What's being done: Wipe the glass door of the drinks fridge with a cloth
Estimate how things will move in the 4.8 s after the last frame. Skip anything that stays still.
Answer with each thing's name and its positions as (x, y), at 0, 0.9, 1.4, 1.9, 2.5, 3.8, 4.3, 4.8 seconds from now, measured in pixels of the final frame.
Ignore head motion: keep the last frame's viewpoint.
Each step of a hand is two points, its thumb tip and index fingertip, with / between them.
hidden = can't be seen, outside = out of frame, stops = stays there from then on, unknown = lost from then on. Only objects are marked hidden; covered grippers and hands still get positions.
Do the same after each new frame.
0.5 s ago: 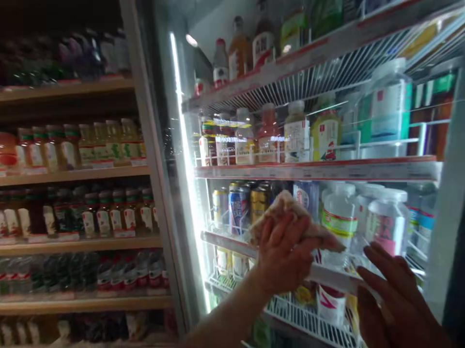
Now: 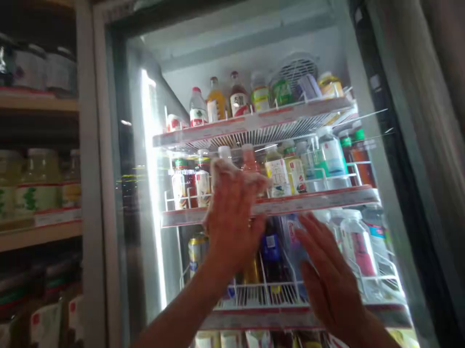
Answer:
beige wiping cloth: (303, 214) (298, 136) (367, 91) (312, 150) (256, 210) outside outside outside
right hand: (309, 262)/(304, 231) (296, 151)/(295, 123) (317, 114)/(325, 86) unknown

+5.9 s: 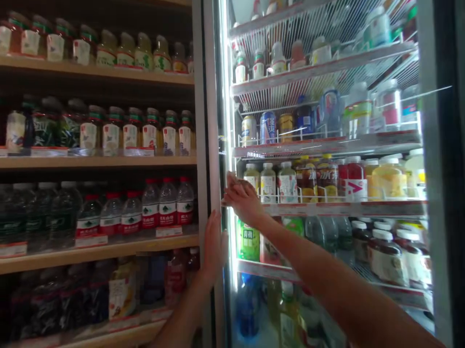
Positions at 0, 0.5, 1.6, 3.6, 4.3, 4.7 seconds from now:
beige wiping cloth: (234, 184) (233, 253) (308, 251) (334, 257) (330, 299) outside
left hand: (223, 230)/(223, 212) (220, 252)/(220, 233) (290, 280)/(296, 261) (335, 268)/(336, 261) (333, 287)/(326, 283) (311, 252)/(307, 240)
right hand: (229, 206)/(224, 201) (236, 261)/(229, 249) (315, 269)/(301, 256) (345, 262)/(340, 250) (361, 294)/(350, 273) (449, 260)/outside

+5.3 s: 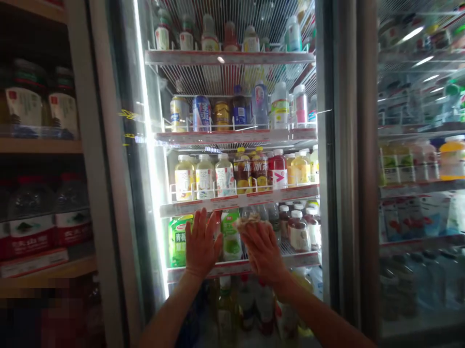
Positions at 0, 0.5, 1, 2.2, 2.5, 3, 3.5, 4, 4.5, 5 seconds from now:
beige wiping cloth: (247, 224) (270, 206) (318, 183) (287, 195) (293, 187) (248, 214) (161, 214) (160, 218) (181, 237) (204, 227)
left hand: (219, 234)/(216, 215) (219, 234)/(215, 215) (218, 234)/(215, 215) (209, 239)/(214, 220) (210, 240)/(214, 221) (259, 226)/(258, 209) (190, 228)/(188, 211) (188, 232)/(187, 217) (192, 255)/(199, 244) (195, 247)/(203, 236)
right hand: (265, 237)/(258, 222) (270, 222)/(265, 206) (294, 208)/(297, 190) (278, 225)/(276, 207) (275, 220)/(275, 202) (278, 227)/(272, 212) (276, 217)/(276, 200) stops

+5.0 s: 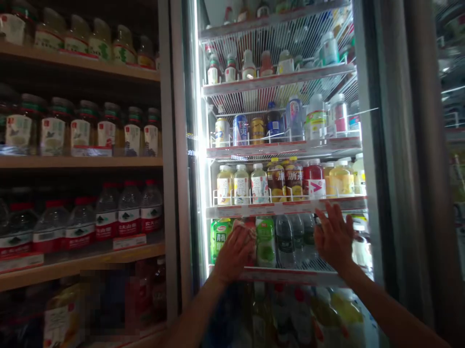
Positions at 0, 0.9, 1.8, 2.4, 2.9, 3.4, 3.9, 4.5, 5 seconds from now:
beige wiping cloth: (243, 228) (250, 209) (228, 197) (239, 204) (255, 227) (249, 221) (215, 211) (235, 206) (248, 220)
left hand: (236, 245)/(243, 235) (245, 220)/(249, 208) (244, 210)/(246, 198) (246, 220)/(248, 208) (247, 242)/(252, 231) (245, 235)/(249, 225) (233, 222)/(229, 206) (237, 218)/(234, 201) (243, 226)/(245, 209)

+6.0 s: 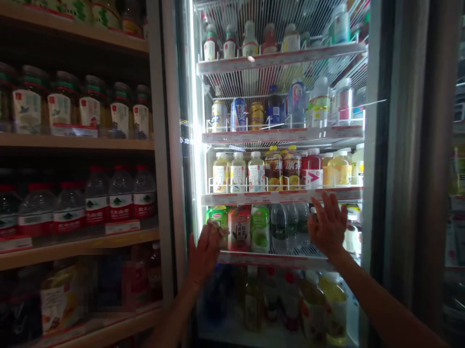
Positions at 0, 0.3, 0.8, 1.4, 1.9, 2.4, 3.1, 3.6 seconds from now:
beige wiping cloth: (217, 232) (240, 251) (207, 201) (272, 203) (251, 183) (193, 167) (261, 185) (224, 173)
left hand: (221, 248)/(225, 235) (227, 259)/(234, 246) (220, 214)/(214, 198) (260, 210)/(269, 196) (249, 194)/(250, 177) (213, 177)/(203, 163) (251, 196)/(258, 181) (240, 187)/(235, 169)

